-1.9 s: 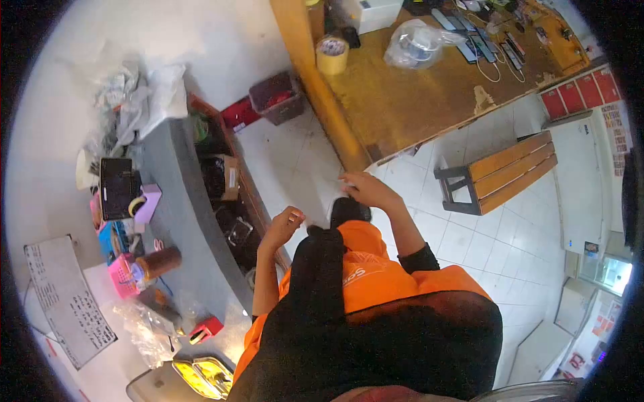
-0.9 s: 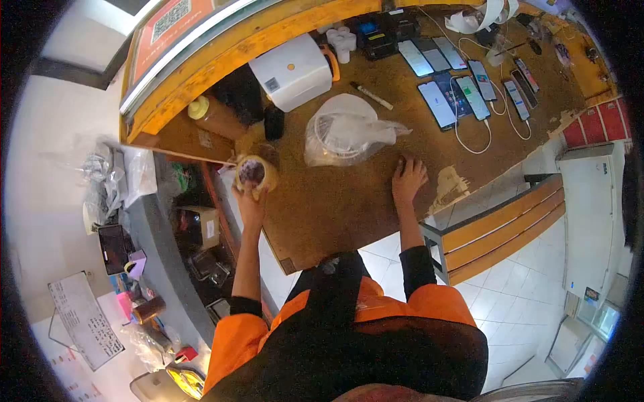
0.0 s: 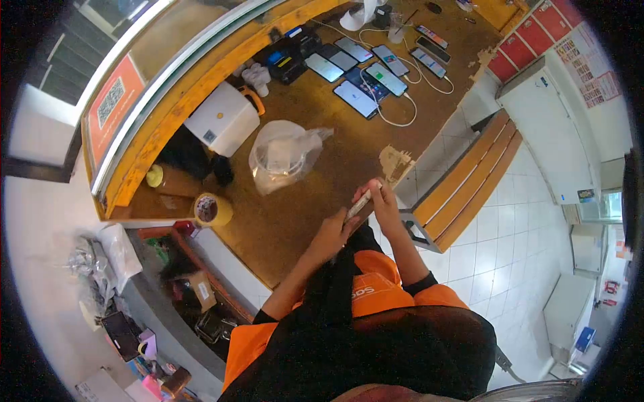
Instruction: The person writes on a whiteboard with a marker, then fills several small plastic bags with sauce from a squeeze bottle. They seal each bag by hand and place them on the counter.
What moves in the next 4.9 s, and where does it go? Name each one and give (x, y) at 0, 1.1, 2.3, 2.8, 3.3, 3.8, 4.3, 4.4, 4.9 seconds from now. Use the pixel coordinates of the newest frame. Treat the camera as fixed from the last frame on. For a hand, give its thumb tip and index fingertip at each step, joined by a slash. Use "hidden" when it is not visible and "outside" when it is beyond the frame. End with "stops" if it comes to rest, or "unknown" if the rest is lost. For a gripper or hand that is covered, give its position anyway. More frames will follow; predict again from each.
white marker pen: (359, 205) (361, 121) (349, 152) (272, 291) (219, 329) (112, 364) (123, 381) (122, 370) (114, 357)
black marker cap: hidden (361, 161) (357, 180) (291, 297) (235, 351) (197, 383) hidden hidden hidden
left hand: (356, 225)/(348, 210) (373, 138)/(370, 154) (364, 163)/(359, 175) (284, 305)/(274, 307) (240, 336)/(236, 334) (181, 385)/(188, 390) outside outside outside
right hand: (370, 182)/(364, 191) (380, 58)/(371, 53) (365, 57)/(361, 50) (260, 312)/(272, 312) (208, 356)/(223, 353) (95, 363)/(105, 368) (112, 383)/(122, 387) (115, 377)/(121, 378) (114, 371)/(115, 368)

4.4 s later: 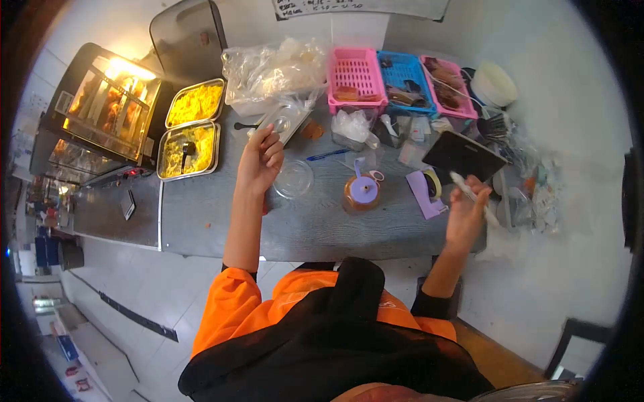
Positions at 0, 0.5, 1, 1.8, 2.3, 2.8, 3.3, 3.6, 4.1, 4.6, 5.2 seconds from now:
white marker pen: (473, 198) (480, 153) (475, 175) (527, 183) (491, 122) (498, 130) (511, 133) (509, 139) (535, 119) (530, 130) (534, 140)
black marker cap: hidden hidden hidden hidden hidden hidden hidden hidden (479, 104) (506, 123) (517, 139)
left hand: (268, 125)/(262, 139) (287, 33)/(286, 37) (300, 8)/(281, 4) (315, 9)/(311, 15) (289, 11)/(289, 16) (324, 30)/(323, 28) (349, 58)/(342, 56) (331, 57)/(328, 56) (480, 110)/(478, 101) (506, 129)/(505, 120) (521, 145)/(518, 141)
right hand: (491, 192)/(474, 187) (480, 149)/(475, 145) (459, 167)/(466, 167) (530, 164)/(529, 160) (490, 124)/(494, 116) (495, 132)/(499, 124) (509, 138)/(512, 131) (505, 144)/(508, 138) (540, 119)/(533, 119) (547, 132)/(538, 133) (543, 136)/(537, 144)

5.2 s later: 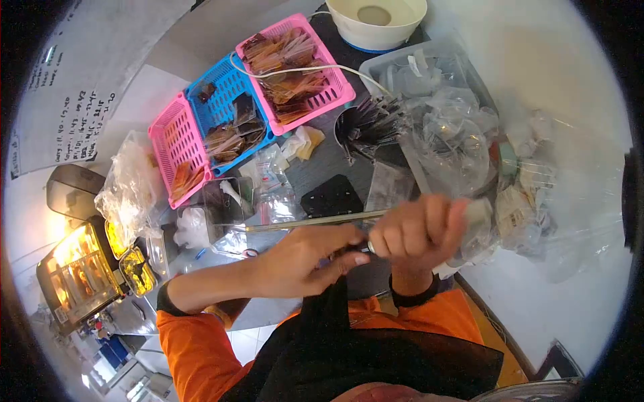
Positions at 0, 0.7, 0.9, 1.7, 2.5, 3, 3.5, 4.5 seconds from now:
white marker pen: (423, 231) (337, 81) (356, 85) (476, 179) outside (134, 401) (106, 376) (158, 371)
black marker cap: (358, 247) hidden hidden (402, 164) (224, 361) (182, 369) (94, 254) (50, 206)
left hand: (364, 267)/(364, 246) (332, 111)/(332, 113) (346, 115)/(343, 100) (366, 154)/(367, 105) (240, 374)/(231, 361) (196, 381)/(185, 374) (96, 251)/(97, 251) (46, 207)/(53, 198)
right hand: (469, 197)/(434, 239) (394, 132)/(389, 107) (390, 132)/(382, 108) (542, 211)/(547, 185) outside outside (85, 386)/(102, 387) (149, 380)/(157, 367)

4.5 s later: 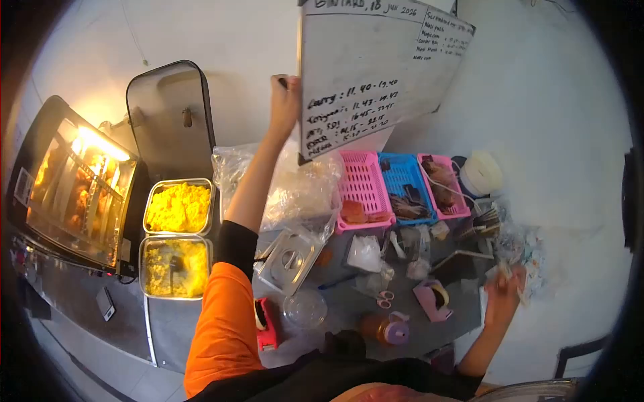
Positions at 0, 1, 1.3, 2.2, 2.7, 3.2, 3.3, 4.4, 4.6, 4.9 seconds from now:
white marker pen: (509, 278) (413, 107) (412, 108) (414, 109) (421, 113) (424, 115) (448, 125) (404, 198) (441, 277) (451, 261)
whiteboard with handwritten times: (382, 72) (413, 109) (411, 110) (399, 111) (396, 111) (392, 109) (388, 107) (367, 90) (365, 97) (363, 90)
left hand: (299, 76)/(288, 83) (330, 71)/(362, 93) (329, 71)/(362, 91) (337, 70)/(355, 82) (346, 70)/(364, 81) (342, 65)/(354, 75) (337, 63)/(347, 73) (314, 76)/(310, 77) (307, 77)/(304, 79) (313, 84)/(307, 86)
right hand: (518, 278)/(513, 269) (373, 83)/(385, 97) (372, 87)/(382, 99) (387, 76)/(390, 96) (395, 79)/(397, 101) (407, 77)/(405, 98) (443, 84)/(437, 101) (405, 201)/(404, 189) (440, 261)/(436, 251) (446, 248)/(443, 242)

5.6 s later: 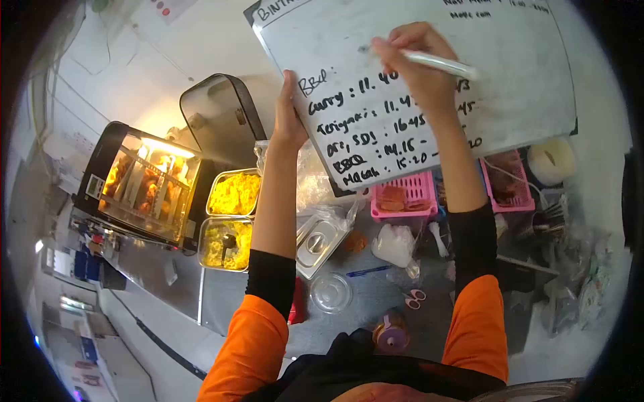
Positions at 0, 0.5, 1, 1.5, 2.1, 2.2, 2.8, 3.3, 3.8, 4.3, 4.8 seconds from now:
white marker pen: (423, 60) (388, 63) (406, 62) (419, 69) (435, 72) (458, 76) (529, 307) (528, 348) (536, 365) (533, 372) (534, 357)
whiteboard with handwritten times: (423, 70) (423, 67) (422, 66) (422, 66) (420, 63) (420, 61) (410, 63) (415, 64) (414, 71) (414, 68) (410, 81)
right hand: (377, 45)/(396, 49) (351, 57)/(368, 60) (373, 44)/(386, 55) (387, 43)/(398, 57) (413, 33)/(419, 51) (443, 35)/(446, 54) (540, 299)/(547, 259) (550, 333)/(554, 328) (559, 351)/(553, 355) (554, 360)/(550, 362) (564, 342)/(576, 329)

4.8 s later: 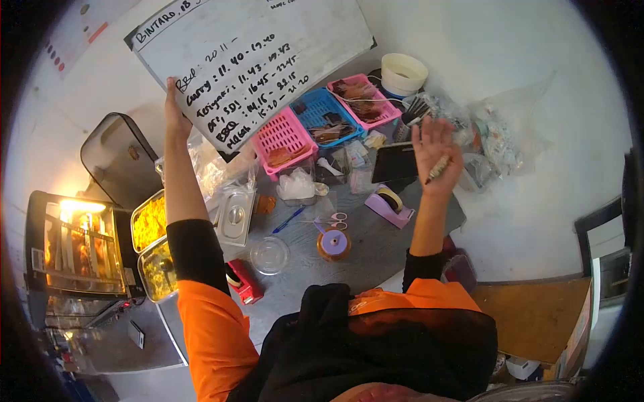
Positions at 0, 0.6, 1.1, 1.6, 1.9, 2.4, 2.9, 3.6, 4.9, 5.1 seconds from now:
white marker pen: (439, 168) (340, 72) (283, 26) (285, 25) (288, 26) (298, 23) (225, 36) (225, 58) stops
whiteboard with handwritten times: (252, 55) (258, 43) (273, 46) (273, 45) (271, 45) (272, 44) (257, 43) (245, 55) (238, 56) (237, 56)
right hand: (453, 144)/(453, 129) (340, 54)/(335, 61) (259, 25)/(270, 29) (263, 21)/(270, 26) (268, 19)/(275, 27) (285, 12)/(288, 23) (201, 41)/(211, 30) (206, 63)/(213, 55) (196, 59)/(204, 61) (200, 57)/(207, 59)

